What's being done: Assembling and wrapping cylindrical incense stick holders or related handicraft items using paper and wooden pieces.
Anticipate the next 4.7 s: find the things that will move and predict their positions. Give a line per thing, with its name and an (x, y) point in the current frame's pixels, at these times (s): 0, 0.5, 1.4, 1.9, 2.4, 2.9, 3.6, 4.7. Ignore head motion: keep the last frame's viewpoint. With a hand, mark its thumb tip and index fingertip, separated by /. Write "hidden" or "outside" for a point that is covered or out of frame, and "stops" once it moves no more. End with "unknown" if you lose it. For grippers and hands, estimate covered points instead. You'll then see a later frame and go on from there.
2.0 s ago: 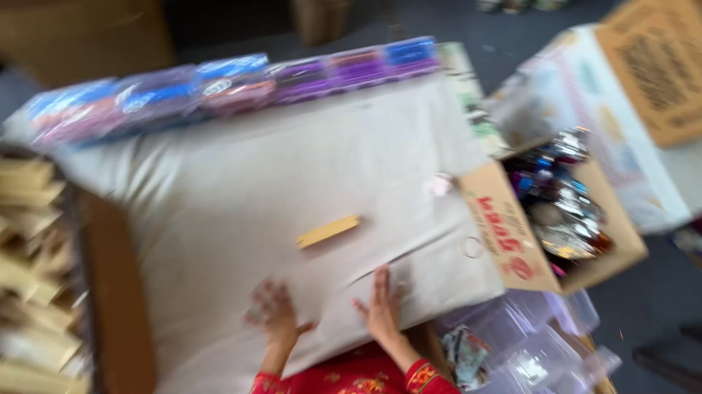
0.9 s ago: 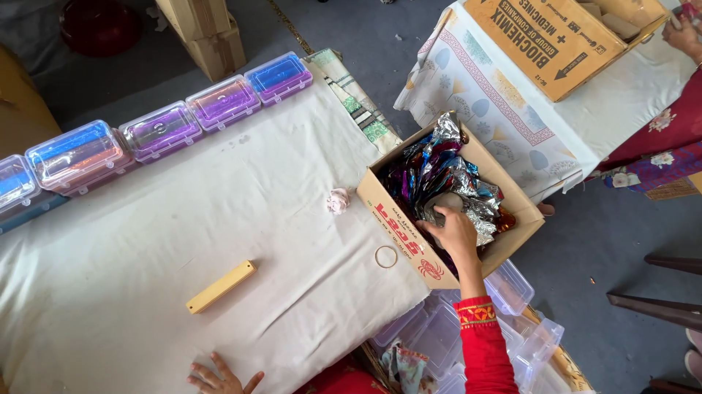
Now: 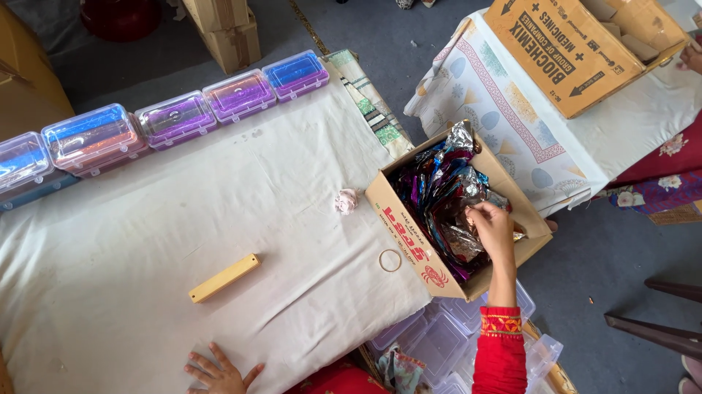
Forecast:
wooden incense holder: (224, 278) (224, 278) (224, 278) (224, 278) (224, 278) (224, 278) (222, 283) (238, 323)
copper and silver foil wrapper: (474, 219) (333, 261) (251, 352) (238, 304) (230, 285) (220, 316) (219, 340) (236, 285)
left hand: (265, 365)/(209, 339) (268, 361)/(210, 338) (208, 330)/(223, 313) (224, 313)/(224, 295) (229, 317)/(219, 299) (179, 325)/(180, 315) (181, 336)/(157, 322) (213, 281)/(192, 265)
right hand: (470, 209)/(469, 212) (303, 294)/(307, 297) (233, 334)/(219, 317) (240, 327)/(232, 284) unknown

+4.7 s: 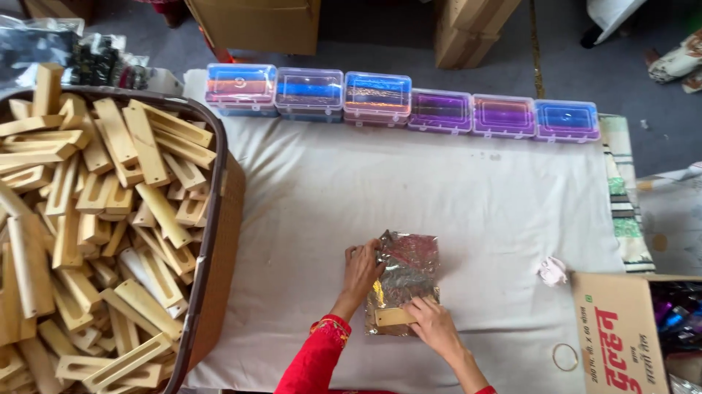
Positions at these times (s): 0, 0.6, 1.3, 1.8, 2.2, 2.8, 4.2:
copper and silver foil wrapper: (404, 279) (414, 303) (405, 287) (402, 294) (403, 298) (404, 289) (403, 295)
left hand: (383, 263)/(377, 241) (379, 318)/(387, 309) (385, 303)/(380, 301) (376, 306)/(377, 296) (371, 309)/(370, 295) (376, 325)/(373, 298) (374, 303)/(371, 299)
right hand: (411, 326)/(405, 307) (402, 318)/(397, 297) (404, 286)/(403, 274) (404, 291)/(405, 283) (399, 309)/(400, 290) (400, 297)/(400, 284) (412, 289)/(412, 280)

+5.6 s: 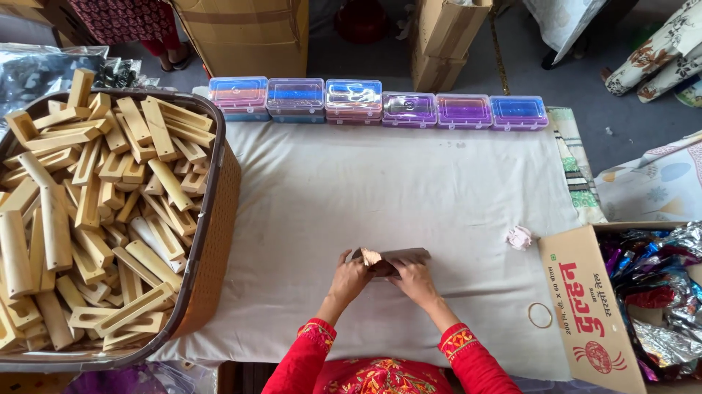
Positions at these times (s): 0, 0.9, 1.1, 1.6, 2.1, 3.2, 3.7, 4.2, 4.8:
copper and silver foil wrapper: (389, 262) (387, 261) (385, 259) (379, 254) (387, 254) (378, 255) (382, 257) (381, 253) (379, 247)
left hand: (373, 272)/(370, 263) (361, 275)/(357, 252) (362, 273)/(352, 252) (357, 259)/(352, 250) (364, 250)/(350, 232) (358, 251)/(369, 234) (365, 260)/(372, 252) (364, 254)/(371, 249) (365, 249)/(368, 242)
right hand: (388, 278)/(393, 263) (394, 274)/(399, 253) (393, 270)/(403, 250) (391, 260)/(401, 249) (393, 258)/(400, 249) (391, 254)/(389, 248) (395, 258)/(386, 248) (390, 253)/(386, 248) (386, 257)/(385, 241)

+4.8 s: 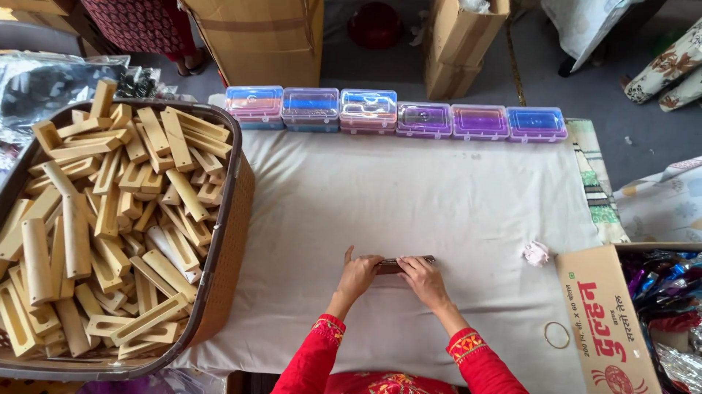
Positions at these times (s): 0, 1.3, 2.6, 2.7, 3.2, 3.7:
copper and silver foil wrapper: (393, 265) (391, 269) (359, 247) (338, 240) (314, 231) (314, 231)
left hand: (378, 266)/(382, 259) (391, 279)/(383, 276) (358, 254)/(362, 260) (341, 246)/(342, 252) (315, 236)/(298, 236) (308, 238)/(302, 238)
right hand: (400, 275)/(399, 259) (395, 274)/(401, 248) (391, 301)/(403, 263) (395, 302)/(407, 268) stops

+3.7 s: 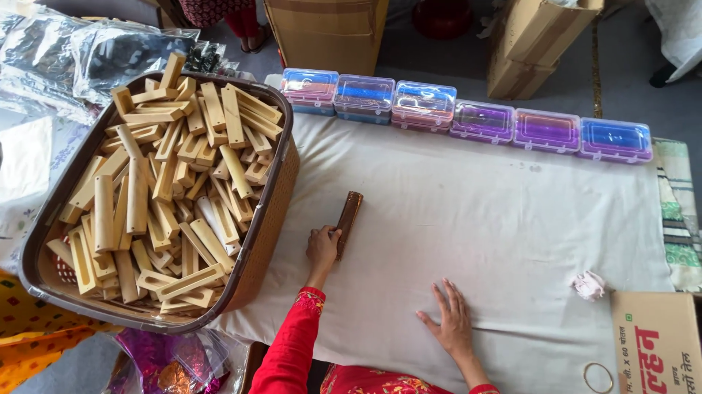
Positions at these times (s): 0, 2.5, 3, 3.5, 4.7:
small crumpled white-pink cloth: (588, 286) hidden hidden (503, 270) (503, 278)
slotted wooden incense holder: (103, 213) (103, 213) (162, 242) (199, 230) (351, 238)
wooden incense holder with end holes: (137, 196) (137, 196) (137, 196) (137, 196) (334, 245)
left hand: (339, 230)/(333, 229) (124, 217)/(84, 199) (176, 271)/(160, 246) (195, 234)/(184, 229) (336, 272)/(319, 252)

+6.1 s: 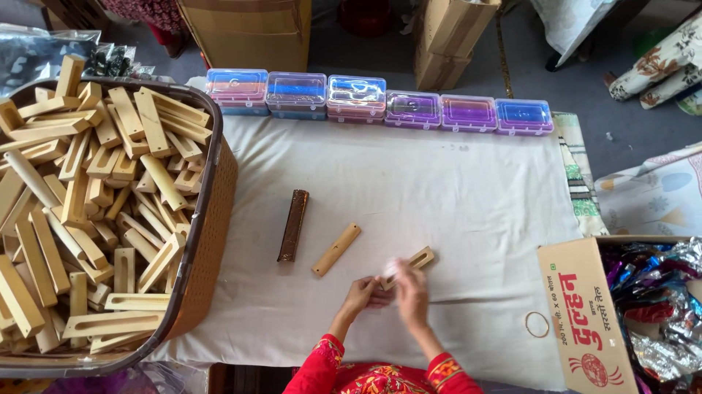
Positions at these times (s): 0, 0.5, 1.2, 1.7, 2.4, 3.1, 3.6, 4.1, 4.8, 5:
small crumpled white-pink cloth: (395, 269) (422, 252) (418, 260) (416, 260) (409, 267) (416, 263) (422, 248) (433, 253) (392, 285) (407, 274)
right hand: (399, 279)/(398, 259) (420, 265)/(417, 249) (416, 264)/(416, 254) (416, 263)/(415, 253) (409, 270)/(408, 260) (415, 267)/(413, 255) (423, 257)/(416, 243) (430, 263)/(429, 248) (394, 287)/(392, 276) (406, 280)/(401, 271)

